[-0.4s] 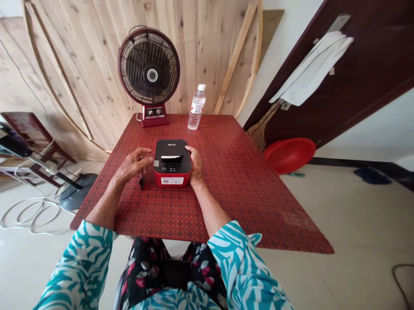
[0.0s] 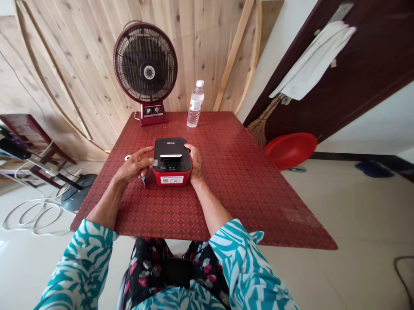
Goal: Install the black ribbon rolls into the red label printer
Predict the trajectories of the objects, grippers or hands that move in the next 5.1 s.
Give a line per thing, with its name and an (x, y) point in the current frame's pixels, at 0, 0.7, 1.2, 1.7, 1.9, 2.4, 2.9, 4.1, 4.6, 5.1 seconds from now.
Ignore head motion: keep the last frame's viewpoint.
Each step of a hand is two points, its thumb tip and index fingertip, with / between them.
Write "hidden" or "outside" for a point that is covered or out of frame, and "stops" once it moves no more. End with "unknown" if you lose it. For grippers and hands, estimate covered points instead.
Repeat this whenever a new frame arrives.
black ribbon roll with white core: hidden hidden (171, 158) (171, 158) (171, 158) (170, 156) (170, 154) (143, 151) (142, 150) (139, 151)
left hand: (156, 160)/(154, 148) (155, 163)/(156, 150) (155, 163)/(156, 151) (155, 159)/(153, 146) (155, 151)/(157, 147) (166, 157)/(172, 159) (167, 154)/(174, 149) (148, 157)/(137, 146) (147, 157)/(139, 148) (139, 169)/(135, 160)

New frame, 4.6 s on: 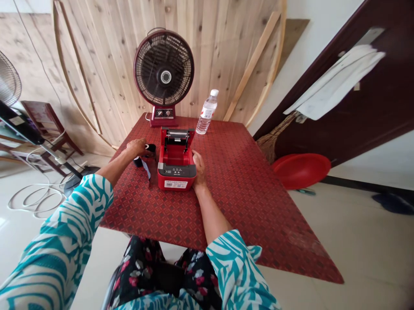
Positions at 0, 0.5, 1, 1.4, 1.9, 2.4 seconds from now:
black ribbon roll with white core: (138, 162) (137, 160) (135, 151) (172, 150) (177, 159) (176, 160)
left hand: (153, 157)/(146, 147) (144, 168)/(142, 159) (143, 157)/(140, 146) (174, 154)/(177, 145) (172, 160)/(177, 161) (162, 148)/(162, 149)

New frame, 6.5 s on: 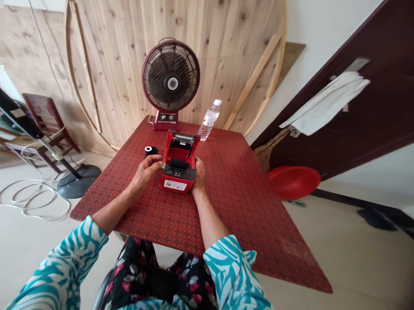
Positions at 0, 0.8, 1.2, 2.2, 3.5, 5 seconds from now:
black ribbon roll with white core: (179, 163) (179, 160) (180, 162) (178, 161) (147, 165) hidden
black ribbon roll with white core: (149, 152) (149, 152) (149, 152) (149, 152) (149, 152) (180, 161)
left hand: (164, 163)/(162, 159) (187, 153)/(187, 153) (189, 154)/(187, 154) (179, 162)/(183, 158) (145, 153)/(143, 149) (182, 164)/(186, 159)

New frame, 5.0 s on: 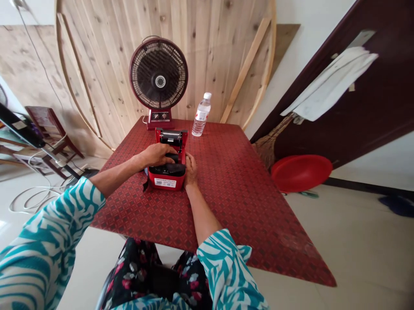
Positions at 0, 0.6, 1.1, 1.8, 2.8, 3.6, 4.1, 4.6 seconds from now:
black ribbon roll with white core: hidden hidden hidden hidden (143, 181) (138, 164) stops
left hand: (173, 161)/(177, 157) (167, 163)/(175, 165) (166, 158)/(170, 159) (151, 167)/(156, 163) (137, 189)/(148, 175) (139, 157)/(138, 153) (152, 163)/(151, 170) (154, 164)/(150, 166)

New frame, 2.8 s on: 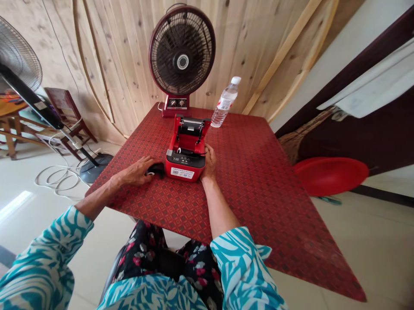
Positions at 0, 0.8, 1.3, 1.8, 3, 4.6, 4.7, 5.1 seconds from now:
black ribbon roll with white core: (158, 169) (153, 151) stops
left hand: (150, 176)/(162, 163) (155, 144)/(153, 139) (169, 151)/(166, 158) (171, 153)/(166, 154) (182, 149)/(189, 148) (170, 104)/(182, 114) (168, 111)/(182, 123) (175, 147)/(179, 149)

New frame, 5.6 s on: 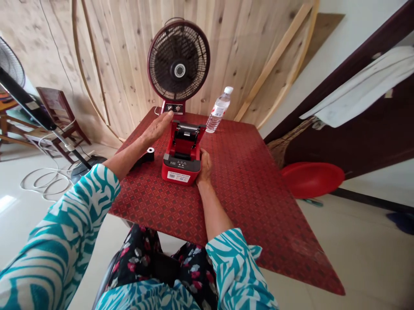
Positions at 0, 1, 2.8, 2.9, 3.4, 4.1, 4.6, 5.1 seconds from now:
black ribbon roll with white core: (182, 156) (182, 156) (182, 156) (182, 156) (182, 154) (183, 151) (155, 116) (156, 139)
right hand: (204, 153)/(198, 149) (196, 149)/(200, 141) (205, 152)/(199, 146) stops

